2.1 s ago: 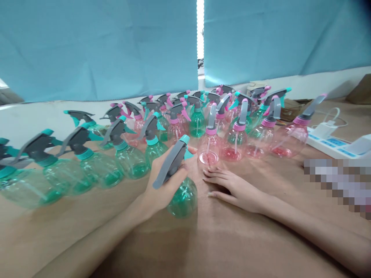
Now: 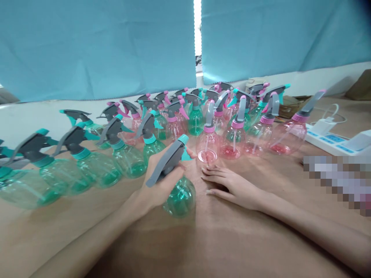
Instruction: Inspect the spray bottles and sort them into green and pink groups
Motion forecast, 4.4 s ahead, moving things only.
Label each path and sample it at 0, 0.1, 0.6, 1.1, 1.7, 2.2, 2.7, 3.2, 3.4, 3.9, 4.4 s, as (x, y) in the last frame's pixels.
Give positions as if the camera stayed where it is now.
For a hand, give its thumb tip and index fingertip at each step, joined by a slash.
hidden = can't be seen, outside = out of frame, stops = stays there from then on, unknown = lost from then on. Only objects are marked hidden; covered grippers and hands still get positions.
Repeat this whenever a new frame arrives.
left hand: (183, 168)/(192, 158) (183, 168)/(190, 160) (182, 164)/(188, 159) (181, 165)/(190, 152) (181, 166)/(190, 151) (183, 165)/(190, 151) (183, 167)/(194, 154) (182, 168)/(188, 165) (181, 168)/(188, 165) (181, 165)/(192, 148) (182, 165)/(191, 149)

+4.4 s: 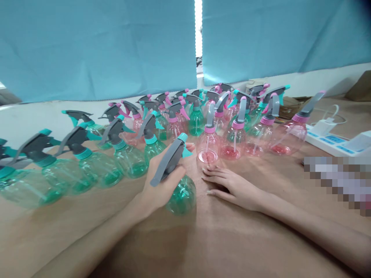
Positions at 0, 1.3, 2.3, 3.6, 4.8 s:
green spray bottle: (179, 186) (177, 164) (177, 149) (182, 139) (182, 139)
pink spray bottle: (209, 143) (209, 143) (209, 143) (207, 143) (200, 185)
left hand: (183, 165)/(192, 149) (157, 203)/(165, 198) (158, 201)/(166, 200) (200, 181)/(207, 178) (203, 162)/(210, 138)
right hand: (210, 195)/(200, 179) (178, 170)/(179, 147) (177, 154)/(181, 126) (204, 149)/(211, 133) (212, 218)/(204, 178)

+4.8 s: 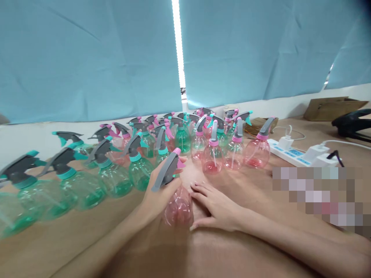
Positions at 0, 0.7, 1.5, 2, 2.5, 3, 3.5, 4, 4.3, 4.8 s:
left hand: (181, 178)/(187, 157) (182, 179)/(191, 159) (183, 178)/(188, 164) (178, 180)/(183, 173) (177, 179)/(174, 180) (179, 178)/(184, 164) (178, 177)/(178, 174) (179, 177)/(186, 164) (179, 178)/(186, 163) (177, 178)/(179, 176)
right hand: (193, 236)/(188, 194) (198, 218)/(189, 197) (198, 213)/(189, 197) (199, 218)/(190, 195) (199, 217)/(190, 194) (200, 213)/(191, 194) unknown

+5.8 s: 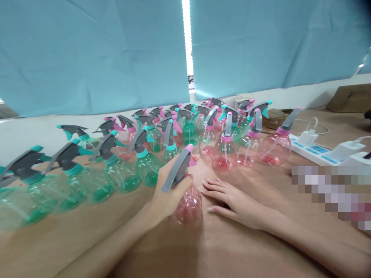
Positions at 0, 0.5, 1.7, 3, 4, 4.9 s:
left hand: (189, 176)/(195, 162) (189, 177)/(194, 164) (190, 176)/(191, 171) (185, 175)/(184, 173) (191, 177)/(189, 178) (192, 176)/(190, 177)

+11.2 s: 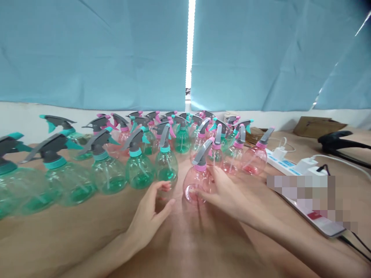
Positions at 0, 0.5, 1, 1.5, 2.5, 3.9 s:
pink spray bottle: (198, 180) (192, 164) (190, 159) stops
pink spray bottle: (215, 155) (215, 155) (215, 155) (215, 155) (222, 182) (171, 207)
left hand: (170, 197)/(170, 186) (167, 209)/(172, 203) (168, 207)/(173, 203) (169, 201)/(170, 199) (175, 199)/(176, 198) (179, 183)/(185, 172)
right hand: (197, 189)/(202, 172) (193, 169)/(195, 153) (192, 165)/(192, 152) (220, 157)/(224, 150) (214, 179)/(227, 175) (199, 206)/(194, 197)

